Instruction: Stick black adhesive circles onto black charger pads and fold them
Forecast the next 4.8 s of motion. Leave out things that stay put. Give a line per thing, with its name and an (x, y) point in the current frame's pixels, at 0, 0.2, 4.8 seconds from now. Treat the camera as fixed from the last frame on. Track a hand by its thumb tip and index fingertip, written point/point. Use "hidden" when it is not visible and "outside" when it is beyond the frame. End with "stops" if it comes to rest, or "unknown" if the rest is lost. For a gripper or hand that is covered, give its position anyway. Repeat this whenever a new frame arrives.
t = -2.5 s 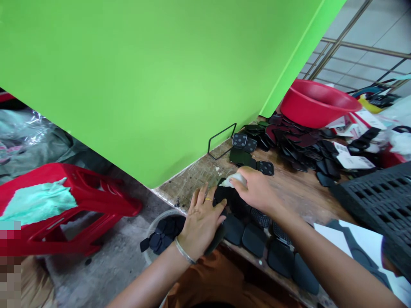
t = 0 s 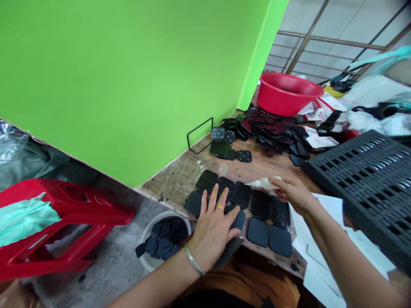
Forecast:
black adhesive cover with embossed circle: (229, 250) (232, 251) (246, 254)
left hand: (240, 232)/(240, 207) (243, 235)/(242, 209) (254, 238)/(246, 212)

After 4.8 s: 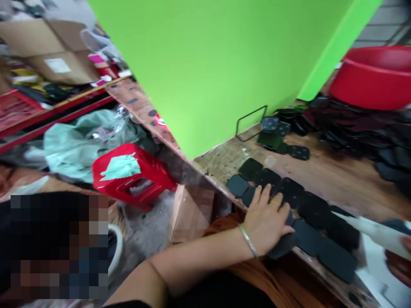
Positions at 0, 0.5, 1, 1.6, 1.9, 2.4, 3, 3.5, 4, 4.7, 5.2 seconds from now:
small white glue bottle: hidden hidden (386, 233) (383, 212) (373, 204) (375, 199) (353, 189) outside outside (409, 216) outside
black adhesive cover with embossed circle: (283, 245) (278, 243) (274, 241) (279, 236) (296, 249) (300, 255) (299, 255) (322, 280) (325, 286) (329, 290) (324, 282)
left hand: (296, 234)/(290, 205) (306, 244)/(288, 210) (291, 231)/(289, 203) (298, 225)/(295, 201) (314, 241)/(315, 214) (317, 242)/(312, 214) (317, 243)/(313, 213) (347, 270)/(349, 235) (354, 279)/(351, 244) (354, 283)/(349, 245) (350, 275)/(349, 244)

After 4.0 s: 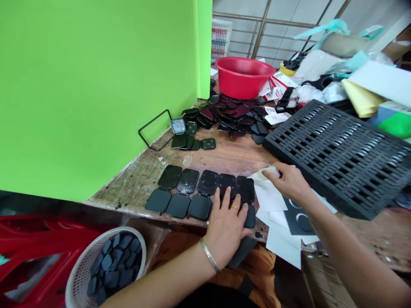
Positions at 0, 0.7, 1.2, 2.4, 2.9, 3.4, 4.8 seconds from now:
small white glue bottle: (265, 174) (262, 172) (327, 202) (387, 231) (388, 233) stops
silver magnet ring: hidden hidden hidden hidden hidden (304, 152) (243, 183)
black adhesive cover with embossed circle: (242, 251) (245, 251) (241, 248) hidden hidden (219, 230) (228, 228)
left hand: (254, 231)/(249, 206) (255, 234)/(248, 207) (252, 230)/(248, 207) (223, 211)/(225, 196) (218, 211)/(222, 197) (225, 210)/(229, 197) (238, 208)/(241, 193)
right hand: (263, 171)/(274, 179) (257, 173)/(265, 177) (329, 210)/(316, 208) outside (334, 139)/(330, 141) (315, 150)/(311, 152) (292, 165)/(285, 166)

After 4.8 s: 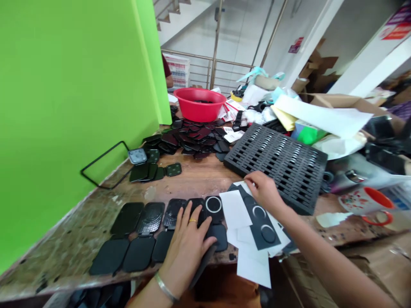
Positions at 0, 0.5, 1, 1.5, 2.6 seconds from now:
silver magnet ring: hidden hidden (229, 181) (196, 208) (197, 209)
black adhesive cover with embossed circle: (203, 264) (193, 264) (192, 269) (194, 269) (195, 267)
left hand: (212, 236)/(212, 218) (199, 237)/(198, 218) (200, 245)/(195, 225) stops
right hand: (251, 180)/(246, 181) (278, 153)/(277, 154) (239, 179)/(237, 178) (204, 215)/(199, 216) (203, 212)/(197, 205)

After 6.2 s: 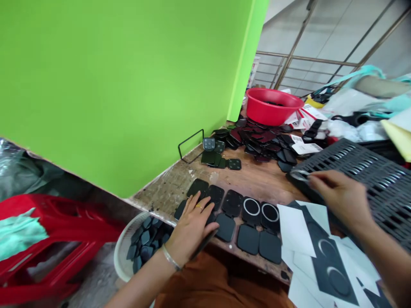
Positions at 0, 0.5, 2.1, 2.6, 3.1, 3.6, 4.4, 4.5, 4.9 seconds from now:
silver magnet ring: (300, 175) (233, 198) stops
silver magnet ring: hidden hidden hidden hidden (249, 215) (213, 193) (218, 193) stops
black adhesive cover with embossed circle: (205, 240) (216, 243) (234, 268) (224, 268) (208, 251) (203, 240) (204, 234) hidden hidden
left hand: (214, 224)/(215, 206) (227, 227)/(226, 208) (247, 255)/(238, 228) (236, 254)/(228, 226) (219, 231)/(215, 209) (211, 221)/(208, 204) (214, 213)/(214, 200) (214, 210)/(216, 200) (207, 205)/(207, 192)
right hand: (313, 179)/(311, 178) (241, 207)/(235, 204) unknown

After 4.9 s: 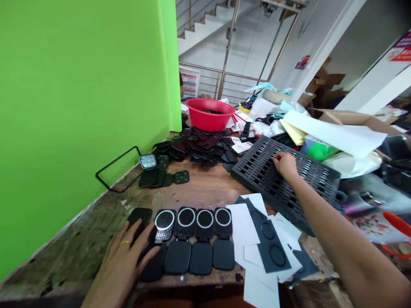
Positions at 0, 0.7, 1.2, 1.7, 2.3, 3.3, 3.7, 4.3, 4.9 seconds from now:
silver magnet ring: hidden (272, 157) (151, 219) (142, 225) (143, 224) (123, 225) stops
white-backed sheet of black adhesive circles: (243, 224) (243, 224) (243, 224) (243, 224) (243, 224) (243, 224) (243, 224) (243, 224) (263, 204)
left hand: (151, 242)/(151, 225) (141, 252)/(137, 233) (142, 261)/(140, 240) (140, 265)/(138, 240) (144, 256)/(141, 236) (156, 256)/(158, 233) (174, 257)/(177, 233) (205, 272)/(210, 245) (210, 274)/(215, 249)
right hand: (275, 159)/(275, 159) (276, 154)/(276, 152) (159, 221)/(158, 224) (149, 236)/(148, 236) (154, 234)/(147, 230) (198, 258)/(192, 233) (207, 255)/(204, 225) (255, 242)/(247, 229) (282, 211)/(279, 207)

